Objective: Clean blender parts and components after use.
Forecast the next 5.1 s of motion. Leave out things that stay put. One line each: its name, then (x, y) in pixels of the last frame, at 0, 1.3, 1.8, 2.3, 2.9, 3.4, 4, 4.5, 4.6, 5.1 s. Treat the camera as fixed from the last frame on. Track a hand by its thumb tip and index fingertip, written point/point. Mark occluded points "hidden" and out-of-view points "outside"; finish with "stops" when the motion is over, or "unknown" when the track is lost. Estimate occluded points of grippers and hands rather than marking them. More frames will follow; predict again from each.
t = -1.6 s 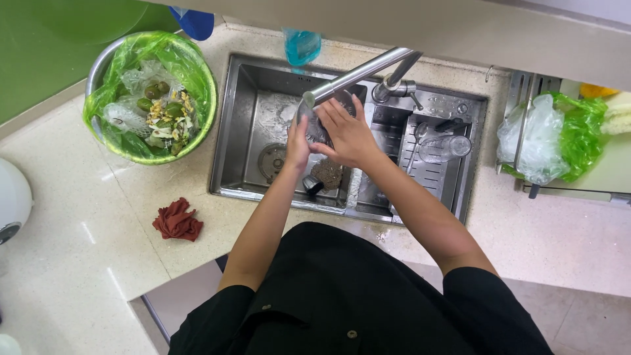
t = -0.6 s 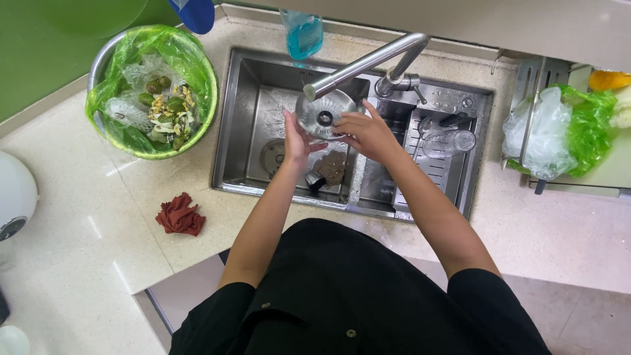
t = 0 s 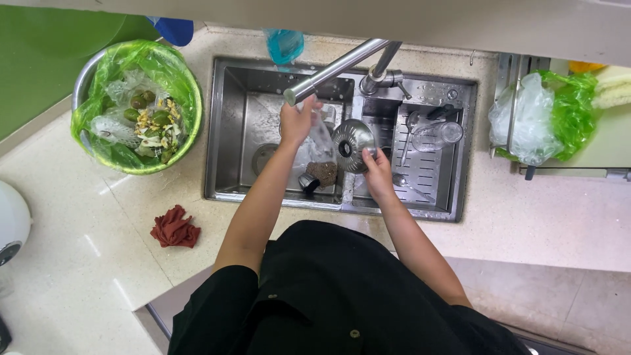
slotted steel juicer strainer basket: (353, 145) (352, 159) (352, 160) (351, 164) (348, 164) (320, 124) (298, 109) (314, 99) (318, 98) (308, 112)
left hand: (313, 98)/(314, 94) (306, 94)/(315, 97) (266, 87)/(286, 80) (284, 81)/(296, 82) (299, 104)/(302, 95) (286, 122)/(298, 129) (257, 116)/(294, 100) (269, 97)/(312, 86) (271, 94)/(315, 85) (267, 104)/(310, 101)
right hand: (366, 150)/(362, 145) (353, 175)/(355, 174) (355, 175)/(355, 173) (352, 179)/(354, 178) (349, 181)/(351, 177) (328, 158)/(318, 153) (309, 146)/(298, 141) (318, 138)/(305, 130) (319, 136)/(308, 129) (310, 150)/(300, 140)

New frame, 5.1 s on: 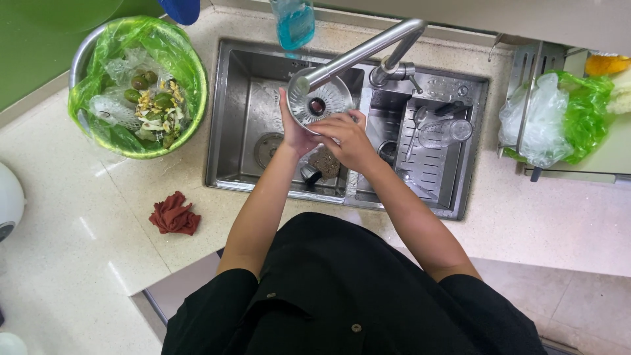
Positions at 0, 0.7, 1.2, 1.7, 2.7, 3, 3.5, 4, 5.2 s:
slotted steel juicer strainer basket: (319, 102) (317, 82) (329, 104) (294, 111) (340, 98) (326, 105) (280, 86) (305, 98) (358, 173)
left hand: (277, 91)/(322, 90) (273, 81)/(314, 66) (287, 92)/(330, 87) (253, 105)/(293, 94) (297, 80)/(345, 83) (286, 107)/(321, 117) (236, 157)/(239, 164) (260, 172)/(250, 166) (300, 168)/(295, 168)
right hand: (320, 141)/(311, 130) (331, 140)/(329, 114) (332, 143)/(332, 117) (313, 152)/(305, 142) (346, 135)/(341, 127) (334, 113)/(336, 106) (280, 102)/(295, 70) (313, 90)/(314, 83) (350, 196)/(358, 184)

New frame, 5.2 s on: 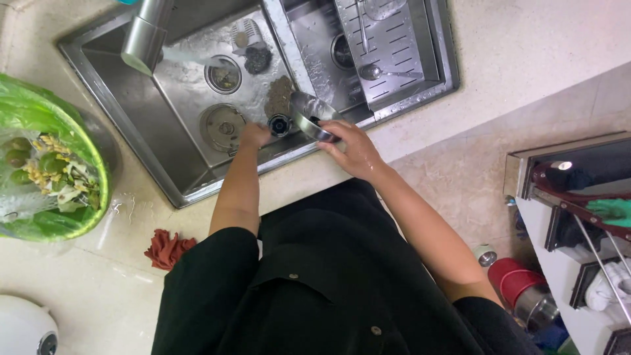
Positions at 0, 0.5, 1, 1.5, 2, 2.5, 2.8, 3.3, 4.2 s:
slotted steel juicer strainer basket: (313, 116) (314, 116) (327, 129) (319, 96) (321, 101) (324, 96) (310, 104) (272, 94) (193, 74)
steel juicer cone with black base: (280, 125) (291, 124) (241, 90) (206, 64) (211, 58) (183, 69) (215, 64) (214, 72) hidden
left hand: (267, 128)/(262, 130) (290, 124)/(274, 130) (237, 99)/(242, 107) (205, 77)/(216, 84) (222, 68)/(225, 73) (200, 79)/(205, 79) (215, 77)/(217, 80) (212, 86)/(216, 81) (226, 126)/(225, 127)
right hand: (319, 147)/(320, 128) (319, 146)/(319, 126) (331, 152)/(336, 137) (327, 116)/(329, 103) (329, 121)/(330, 106) (330, 115)/(330, 97) (322, 111)/(320, 76) (222, 89)/(224, 50) (216, 69)/(169, 50)

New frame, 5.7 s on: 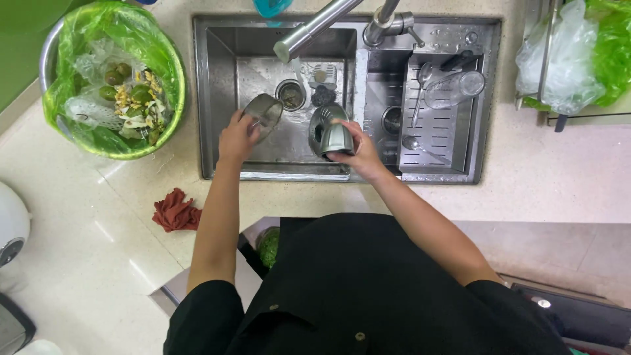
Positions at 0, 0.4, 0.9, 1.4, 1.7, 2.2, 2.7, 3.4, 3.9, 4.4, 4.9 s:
slotted steel juicer strainer basket: (323, 126) (349, 140) (371, 138) (377, 138) (385, 131) (379, 135) (385, 138) (382, 140) (371, 140) (380, 142) (380, 144)
steel juicer cone with black base: (337, 139) (355, 162) (375, 165) (379, 167) (383, 163) (374, 170) (378, 174) (376, 175) (367, 175) (377, 176) (376, 177)
translucent grey plastic juicer bowl: (260, 116) (282, 86) (312, 74) (327, 61) (332, 65) (308, 91) (302, 73) (293, 38) (277, 79) (293, 69) (256, 59)
left hand: (256, 127)/(248, 125) (273, 103)/(261, 107) (287, 82)/(298, 88) (319, 64)/(299, 39) (310, 70)/(316, 50) (291, 104)/(281, 79) (285, 90)/(286, 83) (271, 55)/(278, 58) (255, 89)/(261, 89) (274, 74)/(270, 71) (258, 76)/(240, 68)
right hand: (327, 157)/(331, 122) (347, 183)/(351, 147) (364, 184)/(370, 147) (369, 187)/(375, 147) (374, 183)/(382, 144) (371, 185)/(374, 151) (371, 188)/(376, 154) (370, 191)/(375, 157) (362, 193)/(366, 157) (370, 191)/(376, 157) (370, 192)/(375, 157)

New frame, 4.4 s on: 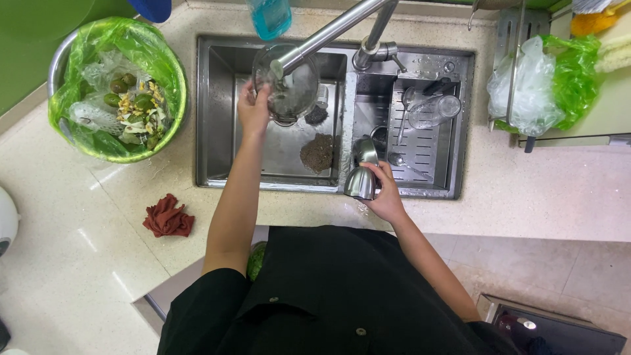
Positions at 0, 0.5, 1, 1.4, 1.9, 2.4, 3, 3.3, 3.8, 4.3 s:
slotted steel juicer strainer basket: (365, 152) (365, 154) (369, 154) (376, 154) (388, 148) (382, 152) (383, 157) (379, 157) (369, 153) (376, 151)
steel juicer cone with black base: (361, 183) (361, 184) (364, 183) (370, 184) (381, 178) (376, 182) (377, 185) (373, 186) (365, 183) (370, 180)
translucent grey plastic juicer bowl: (286, 82) (251, 70) (310, 84) (319, 77) (298, 93) (278, 87) (307, 82) (306, 94) (285, 79) (316, 70)
left hand: (268, 86)/(265, 84) (253, 86)/(237, 77) (283, 83)/(293, 91) (308, 76)/(302, 63) (275, 93)/(278, 72) (265, 104)/(260, 89) (282, 84)/(286, 84) (285, 96)/(289, 93) (266, 87)/(269, 83) (298, 64)/(295, 65)
right hand: (355, 198)/(361, 165) (355, 199)/(360, 166) (359, 200)/(365, 166) (364, 201)/(370, 167) (371, 194)/(380, 159) (368, 198)/(376, 164) (367, 200)/(376, 167) (365, 201)/(373, 168) (361, 200)/(363, 167) (360, 196)/(369, 163)

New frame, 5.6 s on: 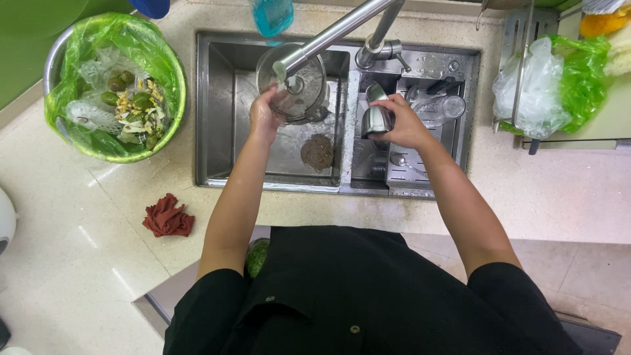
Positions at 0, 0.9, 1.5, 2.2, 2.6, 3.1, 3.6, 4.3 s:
slotted steel juicer strainer basket: (376, 96) (408, 113) (419, 112) (355, 142) (344, 169) (322, 177) (304, 150) (274, 174)
steel juicer cone with black base: (377, 120) (388, 102) (405, 88) (364, 166) (344, 201) (313, 211) (290, 179) (298, 219)
translucent grey plastic juicer bowl: (292, 81) (286, 138) (265, 142) (267, 134) (277, 152) (258, 150) (238, 147) (289, 159)
left hand: (274, 89)/(278, 84) (266, 154)/(274, 133) (252, 158)/(244, 138) (252, 141)/(262, 129) (253, 148)/(267, 136) (240, 148)/(259, 142) (218, 152)/(238, 136) (260, 158)/(266, 152)
right hand: (371, 140)/(370, 106) (385, 109)/(379, 99) (400, 89)/(404, 89) (360, 187)/(356, 153) (337, 216)/(341, 182) (306, 224)/(315, 192) (282, 191)/(294, 160) (282, 235)/(296, 192)

